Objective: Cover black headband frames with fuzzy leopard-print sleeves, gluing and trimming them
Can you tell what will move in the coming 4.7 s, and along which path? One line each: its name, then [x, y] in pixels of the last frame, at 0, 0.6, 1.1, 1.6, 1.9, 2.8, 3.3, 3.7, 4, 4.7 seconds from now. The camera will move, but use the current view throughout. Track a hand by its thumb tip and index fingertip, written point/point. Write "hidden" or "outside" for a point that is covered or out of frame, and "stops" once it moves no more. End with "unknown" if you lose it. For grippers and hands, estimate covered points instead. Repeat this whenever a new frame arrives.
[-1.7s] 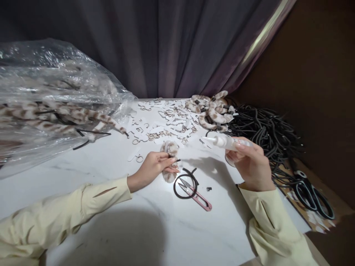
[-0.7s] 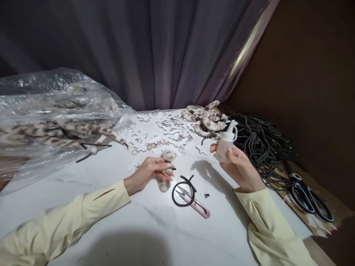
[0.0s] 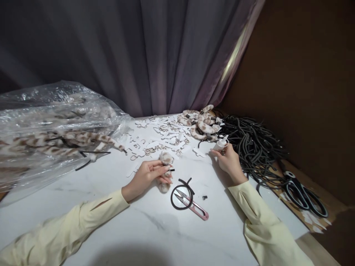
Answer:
pink thread snips: [192, 206] [185, 196] [205, 147] [185, 159] [181, 164] [179, 173] [178, 174] [179, 171] [179, 174] [186, 168]
fuzzy leopard-print headband: [165, 171] [152, 149] [147, 150] [152, 154] [154, 155] [157, 159] [159, 160] [160, 162] [160, 162] [157, 154]
left hand: [171, 167]/[171, 169] [155, 145]/[157, 147] [149, 144]/[156, 145] [154, 157]/[162, 156] [153, 160]/[165, 158] [157, 168]/[164, 169] [163, 170]/[168, 170] [163, 167]/[169, 171] [164, 169]/[170, 175] [163, 162]/[166, 167]
right hand: [212, 149]/[220, 147] [197, 205]/[190, 205] [209, 158]/[204, 161] [179, 160]/[176, 168] [177, 169]/[172, 155] [177, 176]/[180, 179] [179, 178]/[181, 182] [180, 174]/[182, 178] [180, 177]/[182, 183] [182, 173]/[189, 176]

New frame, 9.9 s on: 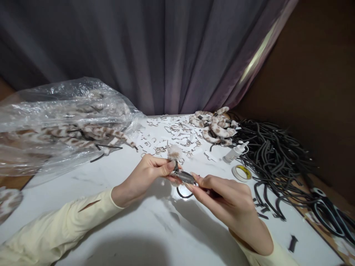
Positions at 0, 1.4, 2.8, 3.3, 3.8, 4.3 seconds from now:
pink thread snips: [194, 181] [182, 168] [176, 151] [175, 152] [178, 147] [181, 147]
fuzzy leopard-print headband: [174, 158] [170, 149] [159, 138] [160, 137] [161, 137] [159, 132]
left hand: [180, 164]/[180, 180] [174, 153]/[176, 167] [163, 133]/[169, 146] [162, 134]/[171, 147] [163, 136]/[171, 146] [159, 129]/[166, 145]
right hand: [194, 186]/[202, 196] [182, 171]/[191, 188] [175, 155]/[185, 169] [173, 156]/[184, 171] [175, 152]/[186, 164] [180, 154]/[193, 164]

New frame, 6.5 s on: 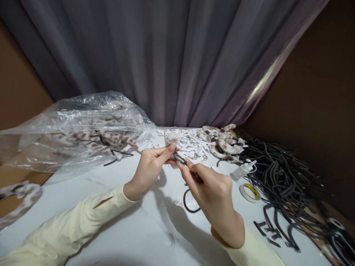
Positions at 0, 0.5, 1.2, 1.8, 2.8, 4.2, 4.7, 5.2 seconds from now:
pink thread snips: [185, 163] [184, 160] [189, 161] [183, 159] [179, 152] [200, 145] [204, 152] [197, 151]
fuzzy leopard-print headband: [172, 143] [171, 144] [171, 143] [171, 144] [167, 137] [176, 127] [183, 132] [181, 132]
left hand: [177, 146]/[182, 154] [176, 142]/[180, 150] [176, 142]/[181, 152] [176, 144]/[182, 152] [173, 134]/[178, 143] [177, 121]/[181, 133] [182, 126]/[184, 145] [184, 130]/[186, 148]
right hand: [185, 166]/[193, 184] [182, 160]/[191, 179] [189, 163]/[201, 179] [181, 163]/[190, 177] [177, 154]/[183, 165] [188, 145]/[206, 154] [192, 153]/[213, 161] [187, 152]/[203, 163]

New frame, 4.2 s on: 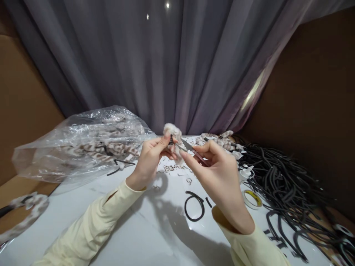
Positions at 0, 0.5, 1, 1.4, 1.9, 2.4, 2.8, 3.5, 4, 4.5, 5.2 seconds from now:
pink thread snips: [193, 153] [197, 159] [192, 159] [200, 157] [194, 158] [190, 157] [192, 151] [192, 151] [193, 151] [217, 194] [194, 190]
fuzzy leopard-print headband: [172, 137] [178, 142] [177, 142] [176, 143] [177, 143] [174, 140] [176, 135] [173, 134] [172, 135] [167, 164] [168, 184]
left hand: [173, 133]/[178, 143] [177, 137]/[179, 153] [179, 140]/[182, 156] [178, 138]/[181, 150] [178, 139]/[182, 155] [177, 140]/[179, 158] [169, 129]/[184, 139] [174, 132]/[184, 138] [175, 136]/[181, 144] [171, 174]/[166, 182] [174, 170]/[178, 187]
right hand: [183, 153]/[199, 161] [186, 161]/[205, 167] [183, 159]/[197, 169] [190, 157]/[207, 165] [186, 159]/[199, 165] [181, 157]/[192, 165] [181, 150]/[192, 156] [182, 151]/[196, 157] [183, 150]/[196, 156] [210, 193]/[216, 197] [195, 195]/[198, 192]

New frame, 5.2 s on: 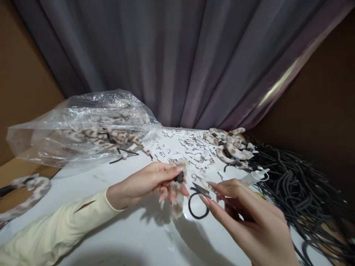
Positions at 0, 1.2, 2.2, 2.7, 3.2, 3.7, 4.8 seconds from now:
pink thread snips: [210, 194] [212, 200] [224, 203] stops
fuzzy leopard-print headband: [177, 182] [190, 194] [191, 212] [189, 213] [193, 199] [188, 200] [168, 187]
curled black cord piece: [199, 205] [199, 205] [199, 205] [199, 205] [199, 205] [199, 205] [187, 218]
left hand: [185, 167]/[188, 187] [183, 200]/[188, 193] [181, 211]/[192, 208] [183, 210]/[191, 218] [179, 199]/[188, 201] [192, 218]/[181, 207] [174, 177]/[172, 185]
right hand: [209, 199]/[212, 196] [213, 189]/[210, 189] [198, 212]/[193, 219] [203, 216]/[190, 211] [211, 211]/[203, 204] [200, 186]/[195, 177] [186, 234]/[185, 231]

